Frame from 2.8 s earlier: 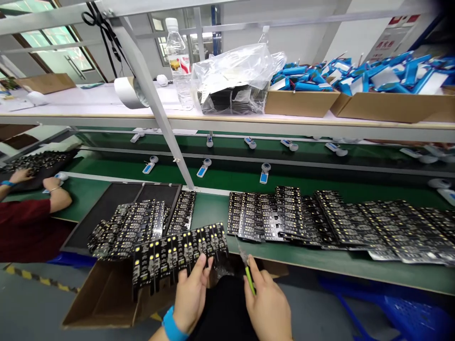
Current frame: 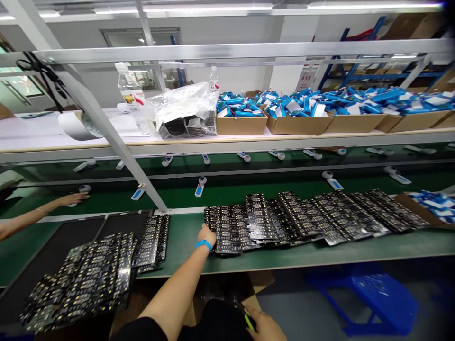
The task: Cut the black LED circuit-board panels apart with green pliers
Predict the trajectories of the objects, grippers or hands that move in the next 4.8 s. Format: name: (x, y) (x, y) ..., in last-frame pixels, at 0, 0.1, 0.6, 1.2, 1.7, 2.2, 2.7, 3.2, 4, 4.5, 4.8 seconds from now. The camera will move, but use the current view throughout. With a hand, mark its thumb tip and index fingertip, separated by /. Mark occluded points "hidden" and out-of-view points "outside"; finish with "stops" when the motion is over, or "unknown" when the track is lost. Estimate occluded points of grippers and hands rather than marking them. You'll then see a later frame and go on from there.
green-handled pliers: (247, 319) (247, 319) (240, 309) (228, 294) (239, 308) (241, 303) (216, 286) (216, 284) (218, 303) (226, 297) (214, 272)
black LED circuit-board panel: (211, 228) (211, 228) (183, 274) (165, 328) (168, 325) (158, 320) (142, 291) (146, 308) (142, 319) (145, 314) (148, 311)
left hand: (216, 232)/(212, 229) (214, 230)/(211, 228) (171, 267)/(180, 258) (151, 320)/(168, 300) (156, 317)/(169, 300) (149, 307)/(160, 292) (162, 289)/(164, 321) (173, 303)/outside (174, 301)/(186, 330) unknown

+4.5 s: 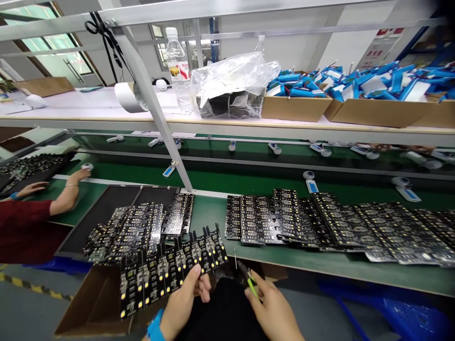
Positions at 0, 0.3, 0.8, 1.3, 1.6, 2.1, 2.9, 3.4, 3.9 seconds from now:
green-handled pliers: (250, 280) (243, 257) (246, 268) (258, 288) (262, 294) (266, 285) (249, 280) (255, 303) (256, 313)
black LED circuit-board panel: (183, 277) (185, 275) (168, 244) (179, 211) stops
black LED circuit-board panel: (233, 217) (233, 217) (233, 217) (233, 217) (235, 215) (224, 213) (202, 295) (194, 306) (193, 311)
right hand: (251, 287)/(250, 268) (242, 265)/(243, 244) (246, 275)/(246, 259) (258, 292)/(257, 279) (263, 299)/(262, 283) (266, 291)/(265, 273) (250, 289)/(249, 262) (255, 314)/(248, 286) (258, 322)/(250, 296)

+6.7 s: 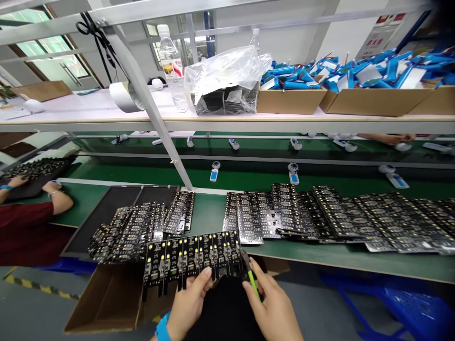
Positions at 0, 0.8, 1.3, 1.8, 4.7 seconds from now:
green-handled pliers: (250, 275) (250, 273) (234, 267) (236, 270) (264, 258)
black LED circuit-board panel: (193, 260) (174, 247) (174, 233) (174, 237) (178, 212)
black LED circuit-board panel: (231, 211) (231, 211) (231, 211) (231, 211) (219, 236)
left hand: (213, 268)/(205, 272) (191, 251)/(187, 251) (188, 243)/(185, 244) (189, 244)/(185, 245) (202, 246)/(207, 230)
right hand: (248, 281)/(251, 258) (254, 278)/(250, 259) (232, 273)/(231, 253) (239, 275)/(236, 256) (263, 271)/(264, 248)

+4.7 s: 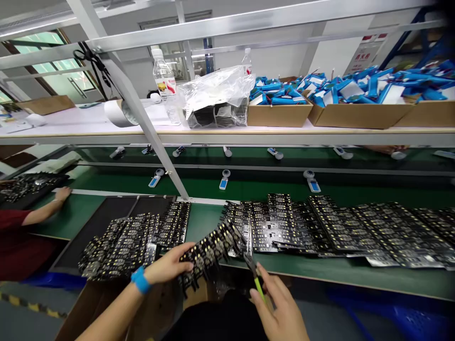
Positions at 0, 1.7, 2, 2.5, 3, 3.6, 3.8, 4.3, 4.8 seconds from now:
green-handled pliers: (256, 278) (246, 316) (250, 320) (256, 309) (224, 283) (230, 290) (230, 292) (233, 300) (236, 272)
black LED circuit-board panel: (210, 253) (180, 322) (183, 320) (177, 308) (171, 301) (163, 291) (164, 295) (162, 292) (167, 285)
left hand: (193, 263)/(199, 245) (153, 338)/(170, 299) (156, 333)/(171, 296) (159, 321)/(171, 294) unknown
right hand: (255, 292)/(256, 266) (251, 323)/(244, 295) (255, 330)/(247, 300) (265, 319)/(254, 292) (218, 290)/(223, 265) (224, 298)/(226, 272) (229, 298)/(234, 272) (228, 308)/(227, 283) (235, 284)/(239, 259)

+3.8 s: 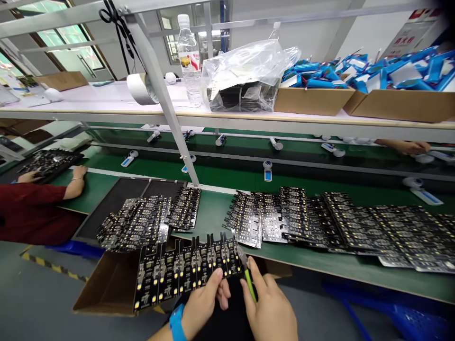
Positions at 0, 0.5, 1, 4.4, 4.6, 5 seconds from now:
green-handled pliers: (247, 274) (248, 282) (253, 257) hidden hidden (260, 272)
black LED circuit-board panel: (188, 270) (184, 267) (190, 262) (186, 207) stops
black LED circuit-board panel: (234, 211) (234, 211) (234, 211) (201, 301) (200, 298) (178, 249)
left hand: (219, 266)/(228, 296) (216, 260)/(227, 283) (220, 264)/(229, 295) (190, 295)/(202, 281) (192, 291)/(201, 278) (190, 256)/(191, 262)
right hand: (246, 280)/(250, 257) (245, 288)/(242, 266) (253, 267)/(255, 245) unknown

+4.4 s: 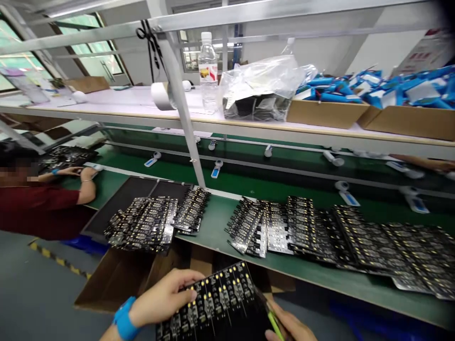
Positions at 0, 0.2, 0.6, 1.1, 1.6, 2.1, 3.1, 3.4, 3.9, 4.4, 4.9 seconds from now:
green-handled pliers: hidden hidden (266, 280) (259, 272) (260, 282) (262, 290) (275, 314) (282, 316) (276, 281) (268, 297) (274, 312)
black LED circuit-board panel: (208, 303) (209, 300) (188, 248) (207, 265) (207, 267) (200, 272) (194, 207) stops
black LED circuit-board panel: (246, 226) (246, 226) (246, 226) (246, 226) (246, 226) (246, 226) (248, 224) (246, 223) (234, 281) (223, 298) (223, 298)
left hand: (197, 295)/(209, 283) (198, 292)/(208, 280) (197, 257)/(198, 263) (227, 273)/(237, 293) (228, 274)/(238, 294) (227, 265)/(235, 281) (243, 229)/(239, 221) (244, 230)/(241, 223) (203, 299)/(230, 269) (193, 321)/(221, 287) (189, 327)/(218, 287)

